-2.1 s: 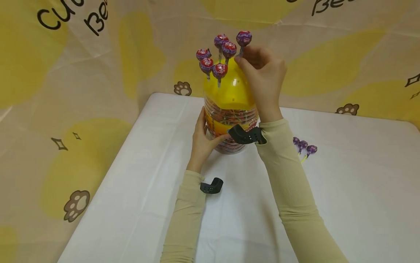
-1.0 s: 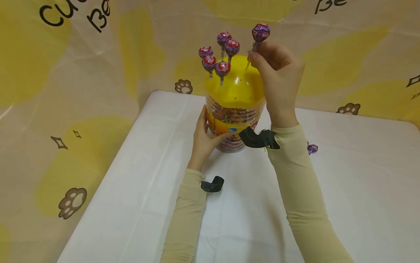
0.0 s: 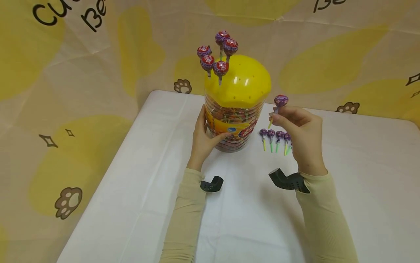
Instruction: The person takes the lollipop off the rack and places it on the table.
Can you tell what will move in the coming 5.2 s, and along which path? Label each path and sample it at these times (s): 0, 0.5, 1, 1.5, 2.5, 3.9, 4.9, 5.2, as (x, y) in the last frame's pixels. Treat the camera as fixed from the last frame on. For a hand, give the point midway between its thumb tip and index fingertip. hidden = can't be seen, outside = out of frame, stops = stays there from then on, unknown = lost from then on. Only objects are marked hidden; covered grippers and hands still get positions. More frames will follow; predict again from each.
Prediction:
purple lollipop with yellow stick: (280, 102) (278, 128) (271, 147) (267, 156) (264, 157) stops
right hand: (272, 113) (272, 139) (269, 156) (268, 164) (267, 166) (272, 130) (248, 68) (238, 62)

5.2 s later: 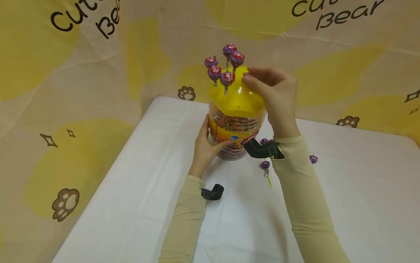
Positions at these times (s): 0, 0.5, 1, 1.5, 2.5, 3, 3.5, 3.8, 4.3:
purple lollipop with yellow stick: (238, 61) (238, 61) (238, 58) (249, 56) (281, 117) (289, 139) (285, 151) (281, 160) (277, 164)
right hand: (244, 72) (234, 69) (233, 68) (239, 68) (273, 126) (281, 149) (281, 162) (279, 168) (277, 172)

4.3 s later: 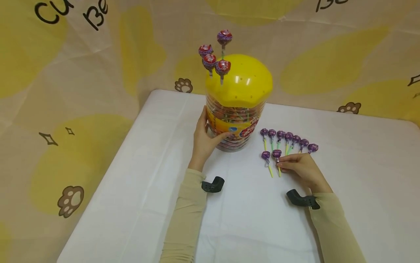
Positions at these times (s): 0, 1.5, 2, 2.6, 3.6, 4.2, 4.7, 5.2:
right hand: (276, 163) (274, 162) (277, 161) (277, 158) (275, 138) (260, 113) (244, 99) (230, 82)

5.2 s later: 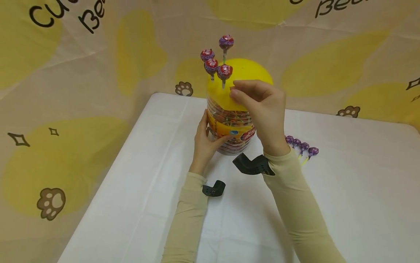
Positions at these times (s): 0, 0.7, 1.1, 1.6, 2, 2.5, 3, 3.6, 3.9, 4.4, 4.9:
purple lollipop with yellow stick: (224, 74) (224, 75) (226, 72) (236, 69) (257, 90) (283, 119) (292, 137) (285, 156) (285, 158) stops
right hand: (231, 86) (221, 83) (223, 80) (231, 80) (249, 101) (276, 129) (288, 146) (285, 162) stops

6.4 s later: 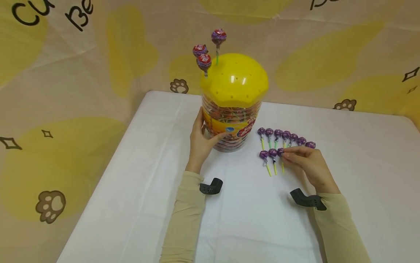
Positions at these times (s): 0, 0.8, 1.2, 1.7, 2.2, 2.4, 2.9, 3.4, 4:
purple lollipop with green stick: (219, 38) (219, 38) (219, 38) (219, 38) (219, 38) (219, 39) (219, 39) (225, 30) (241, 31)
right hand: (281, 154) (271, 112) (261, 83) (233, 59) (218, 49) (216, 49) (214, 49) (217, 42) (228, 47)

